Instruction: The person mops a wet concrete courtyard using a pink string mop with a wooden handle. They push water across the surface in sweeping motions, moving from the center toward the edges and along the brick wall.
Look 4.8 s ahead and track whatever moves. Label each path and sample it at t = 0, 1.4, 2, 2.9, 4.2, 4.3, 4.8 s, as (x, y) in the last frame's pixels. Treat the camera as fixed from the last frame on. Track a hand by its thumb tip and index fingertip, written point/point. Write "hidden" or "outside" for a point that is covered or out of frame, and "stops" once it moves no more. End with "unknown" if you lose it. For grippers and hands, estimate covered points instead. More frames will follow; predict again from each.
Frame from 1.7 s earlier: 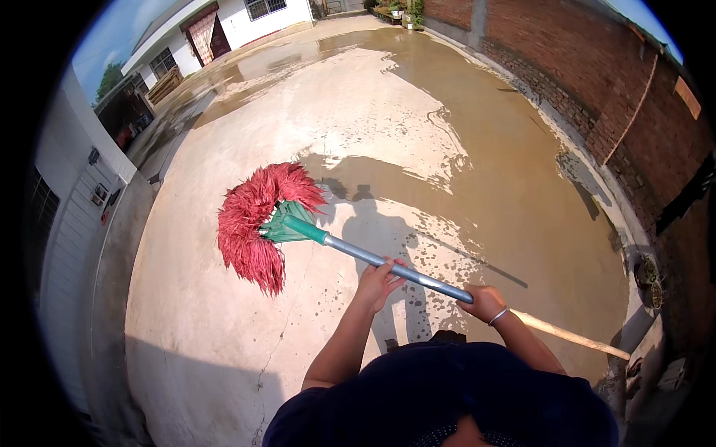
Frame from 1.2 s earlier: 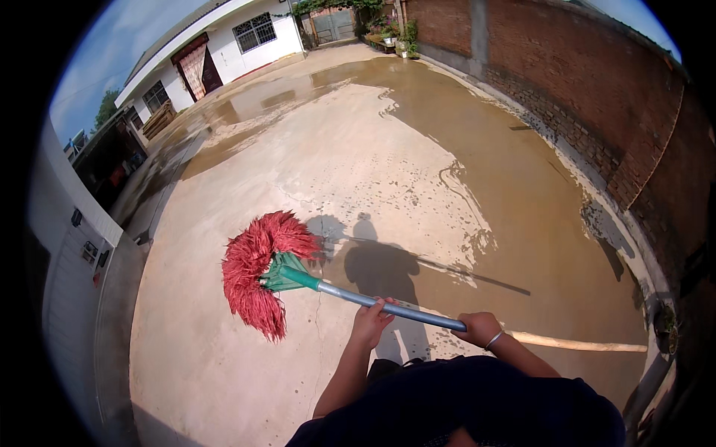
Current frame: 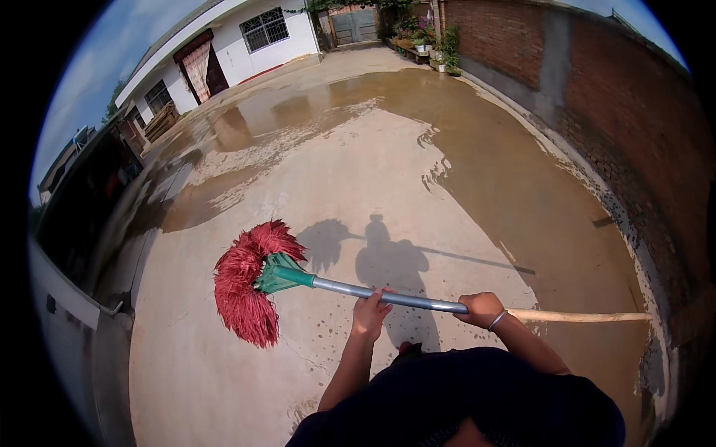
pink string mop with wooden handle: (420, 303) (370, 87) (362, 70) (353, 58) (345, 51) stops
left hand: (379, 291)/(381, 290) (357, 84)/(358, 85) (351, 71)/(351, 71) (344, 59)/(344, 59) (338, 51)/(339, 52) stops
right hand: (454, 306)/(463, 303) (381, 89)/(384, 88) (368, 71)/(371, 70) (358, 58)/(359, 58) (348, 51)/(349, 50) stops

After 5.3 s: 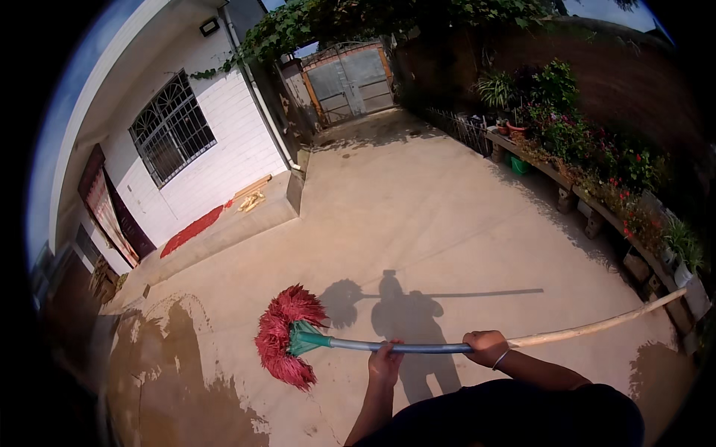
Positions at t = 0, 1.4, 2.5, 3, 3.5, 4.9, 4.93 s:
pink string mop with wooden handle: (436, 349) (360, 160) (367, 123) (376, 116) (395, 108) (379, 107) (379, 106)
left hand: (386, 346)/(388, 345) (377, 159)/(378, 159) (385, 129)/(385, 129) (389, 123)/(389, 123) (411, 113)/(410, 113) (393, 112)/(393, 112) (394, 111)/(393, 111)
right hand: (467, 350)/(470, 345) (420, 128)/(420, 127) (389, 118)/(390, 118) (400, 106)/(402, 107) (412, 100)/(413, 99) (395, 99)/(396, 98) (394, 99)/(395, 98)

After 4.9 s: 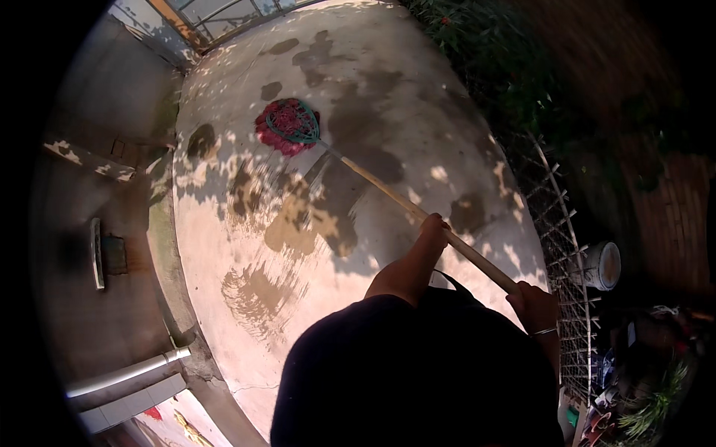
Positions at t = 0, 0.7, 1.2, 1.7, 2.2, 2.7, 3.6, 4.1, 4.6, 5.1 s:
pink string mop with wooden handle: (361, 171) (309, 81) (220, 117) (275, 67) (360, 51) (377, 213) (539, 409) outside outside outside
left hand: (442, 212)/(440, 215) (374, 103)/(372, 107) (266, 123)/(263, 127) (323, 100)/(319, 101) (389, 128)/(384, 129) (400, 251)/(392, 252) (516, 420)/(511, 423) outside outside outside
right hand: (511, 297)/(522, 294) (447, 145)/(454, 137) (298, 84)/(305, 77) (328, 97)/(338, 93) (339, 214)/(349, 209) (389, 418)/(380, 425) outside outside outside outside

